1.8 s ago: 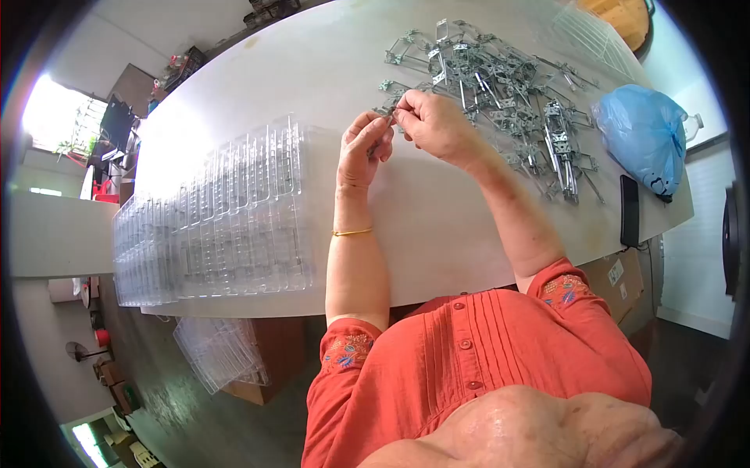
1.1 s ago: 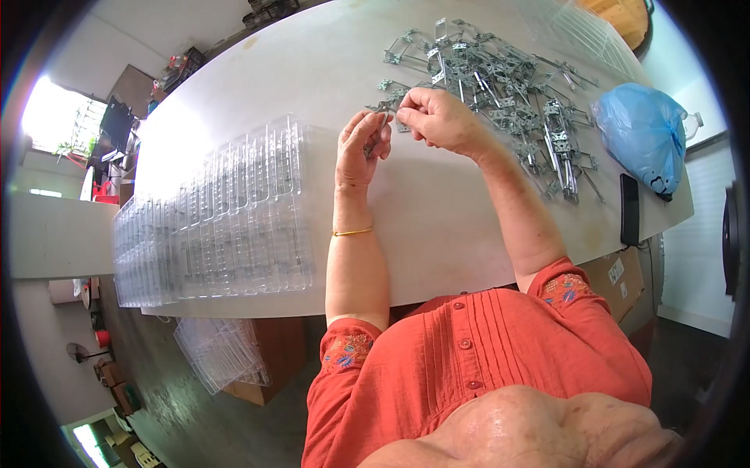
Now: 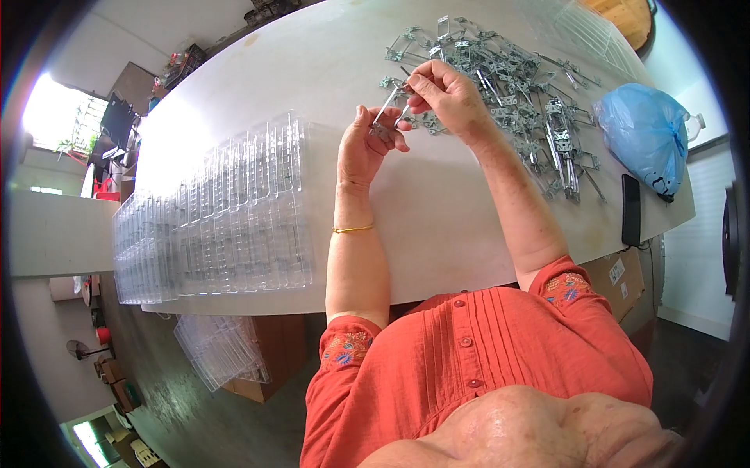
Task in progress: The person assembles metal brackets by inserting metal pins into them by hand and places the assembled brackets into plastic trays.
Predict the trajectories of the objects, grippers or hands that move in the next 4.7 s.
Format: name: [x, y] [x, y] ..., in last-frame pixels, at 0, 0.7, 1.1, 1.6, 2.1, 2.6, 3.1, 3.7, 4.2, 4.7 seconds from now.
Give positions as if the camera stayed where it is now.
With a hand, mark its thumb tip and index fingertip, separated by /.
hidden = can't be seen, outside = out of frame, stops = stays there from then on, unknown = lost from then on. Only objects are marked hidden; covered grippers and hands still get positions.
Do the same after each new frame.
metal bracket: [390, 112] [373, 112] [376, 113] [382, 122] [376, 139] stops
thin metal pin: [407, 71] [383, 100] [384, 102] [393, 92] [389, 107] [387, 112] stops
left hand: [355, 105]/[392, 109] [372, 107]/[374, 102] [374, 114]/[374, 112] [380, 136]/[379, 134] [396, 139]/[407, 169] outside outside outside outside outside
right hand: [412, 78]/[410, 84] [395, 105]/[396, 104] [395, 106]/[397, 107] [402, 98]/[406, 102] [396, 113]/[396, 118] [394, 121]/[393, 123] stops

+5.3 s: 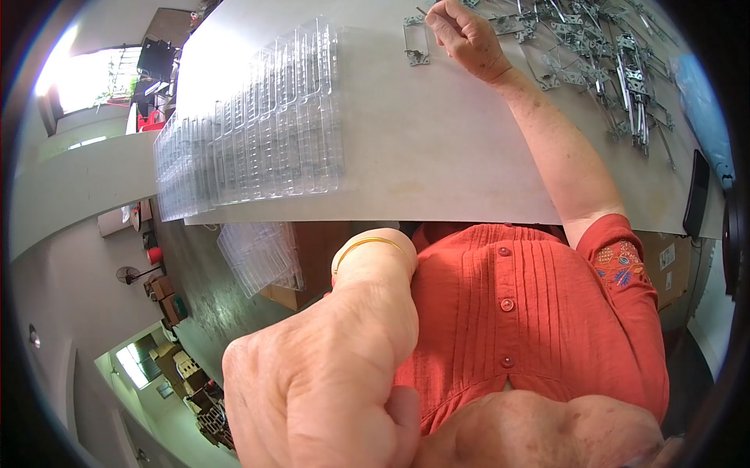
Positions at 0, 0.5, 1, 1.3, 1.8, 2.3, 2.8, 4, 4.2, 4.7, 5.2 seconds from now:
metal bracket: [416, 41] [416, 41] [416, 41] [416, 41] [416, 41] [416, 41] [417, 40] [199, 128] [207, 121] [219, 113] [208, 115]
left hand: [461, 461]/outside [366, 422]/[378, 457] outside [285, 444]/[334, 428] [296, 428]/[335, 417] [242, 431]/[299, 416] [411, 52]/[400, 50] [203, 138]/[203, 139] [209, 131]/[209, 132] [221, 124]/[220, 122] [205, 120]/[202, 120]

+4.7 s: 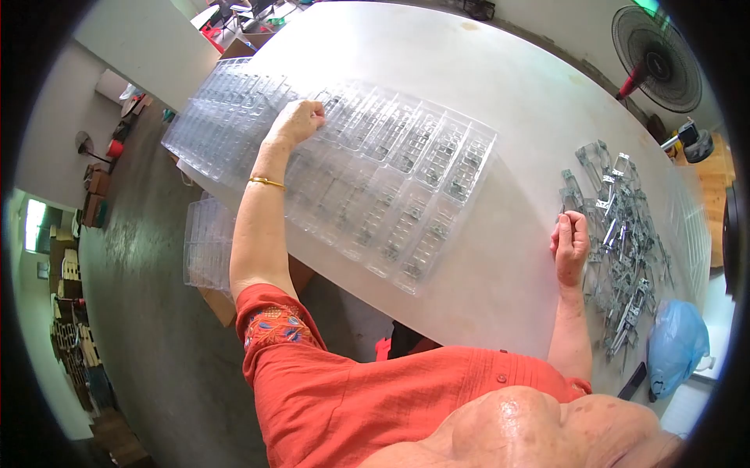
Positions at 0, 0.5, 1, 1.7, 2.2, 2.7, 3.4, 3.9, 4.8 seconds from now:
thin metal pin: [562, 212] [565, 209] [571, 211] [578, 210] [575, 212] [572, 212] [572, 225] [592, 244] [598, 242]
left hand: [321, 121]/[320, 117] [337, 114]/[330, 108] [583, 277]/[568, 277] [576, 248]/[563, 260] [574, 248]/[559, 260] [574, 251]/[558, 264] [574, 262]/[558, 272] [577, 241]/[561, 253] [583, 229]/[577, 222]
right hand: [564, 217]/[561, 221] [564, 219]/[561, 221] [572, 219]/[568, 220] [577, 218]/[570, 220] [576, 217]/[570, 220] [576, 218]/[570, 220] [572, 235]/[567, 234] [590, 253]/[583, 253] [596, 250]/[590, 250]

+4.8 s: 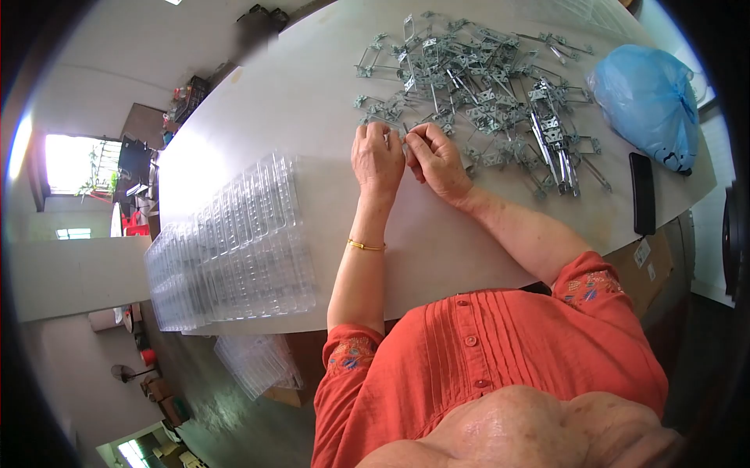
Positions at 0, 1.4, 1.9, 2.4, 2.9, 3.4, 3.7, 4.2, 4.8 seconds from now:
thin metal pin: [405, 129] [405, 125] [392, 140] [380, 154] [381, 156] [381, 154] [383, 161] [378, 155] [378, 159]
metal bracket: hidden [395, 170] [379, 182] [370, 181] [368, 178] [371, 181] [373, 183] [359, 183] [361, 183]
left hand: [394, 131]/[386, 132] [377, 184]/[387, 177] [361, 173]/[382, 176] [361, 171]/[371, 174] [364, 176]/[367, 173] [374, 180]/[373, 175] [380, 183]/[375, 176] [346, 175]/[360, 177] [354, 175]/[359, 177]
right hand: [410, 137]/[407, 142] [409, 134]/[408, 135] [395, 151]/[395, 150] [389, 163]/[391, 159] [390, 164]/[391, 156] [390, 160]/[385, 161] [387, 162]/[387, 166] [389, 156]/[387, 158] [386, 162]/[383, 163]

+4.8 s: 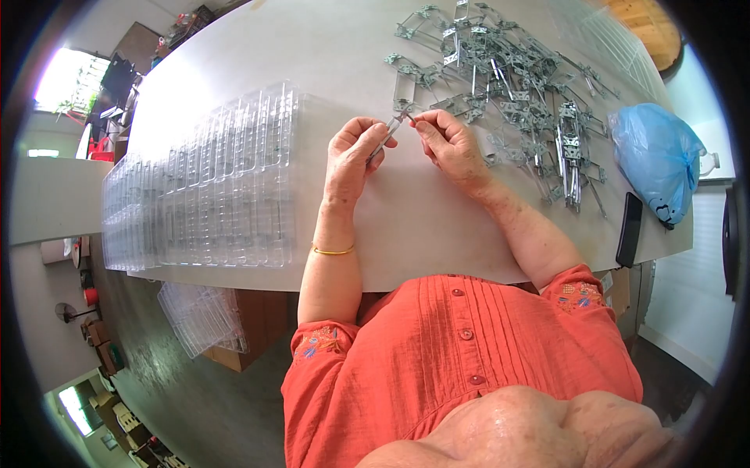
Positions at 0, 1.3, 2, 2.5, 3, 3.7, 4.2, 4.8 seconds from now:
thin metal pin: [409, 117] [416, 114] [408, 126] [409, 124] [414, 118] [401, 112] [378, 81] [451, 50]
metal bracket: [386, 136] [383, 136] [389, 135] [388, 144] [381, 118] [373, 130] [370, 130] [416, 79]
left hand: [381, 125]/[384, 129] [377, 124]/[380, 132] [384, 128]/[386, 134] [382, 124]/[392, 131] [384, 131]/[386, 106] [356, 115]/[390, 124] [356, 112]/[388, 125] [399, 57]/[437, 79]
right hand: [418, 123]/[412, 124] [422, 125]/[420, 128] [415, 133]/[412, 138] [416, 135]/[415, 131] [423, 127]/[415, 130] [409, 124]/[409, 124] [394, 86]/[395, 82] [476, 59]/[480, 57]

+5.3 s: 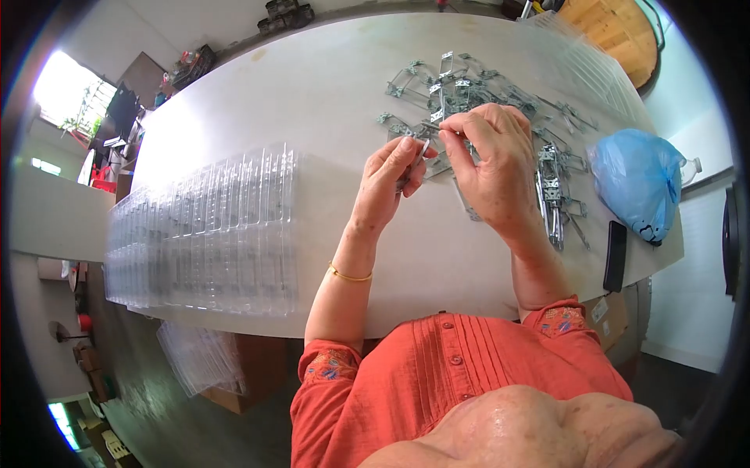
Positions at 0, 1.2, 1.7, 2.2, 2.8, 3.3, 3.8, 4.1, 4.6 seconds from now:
thin metal pin: [431, 125] [439, 123] [432, 130] [457, 115] [430, 125] [432, 129] [444, 123] [444, 118] [429, 135]
metal bracket: [414, 160] [418, 136] [417, 140] [428, 154] [401, 150] [419, 147] [430, 167] [399, 150] [411, 141]
left hand: [407, 135]/[431, 154] [422, 133]/[427, 154] [431, 149]/[424, 157] [431, 153]/[435, 166] [394, 129]/[418, 147] [414, 145]/[424, 160] [434, 171]/[433, 187] [394, 130]/[415, 148] [414, 139]/[420, 154]
right hand: [452, 132]/[452, 130] [454, 136]/[454, 126] [444, 140]/[443, 131] [462, 112]/[460, 117] [446, 135]/[445, 133] [446, 128]/[429, 133] [446, 126]/[449, 142] [450, 124]/[449, 128] [437, 142]/[433, 144]

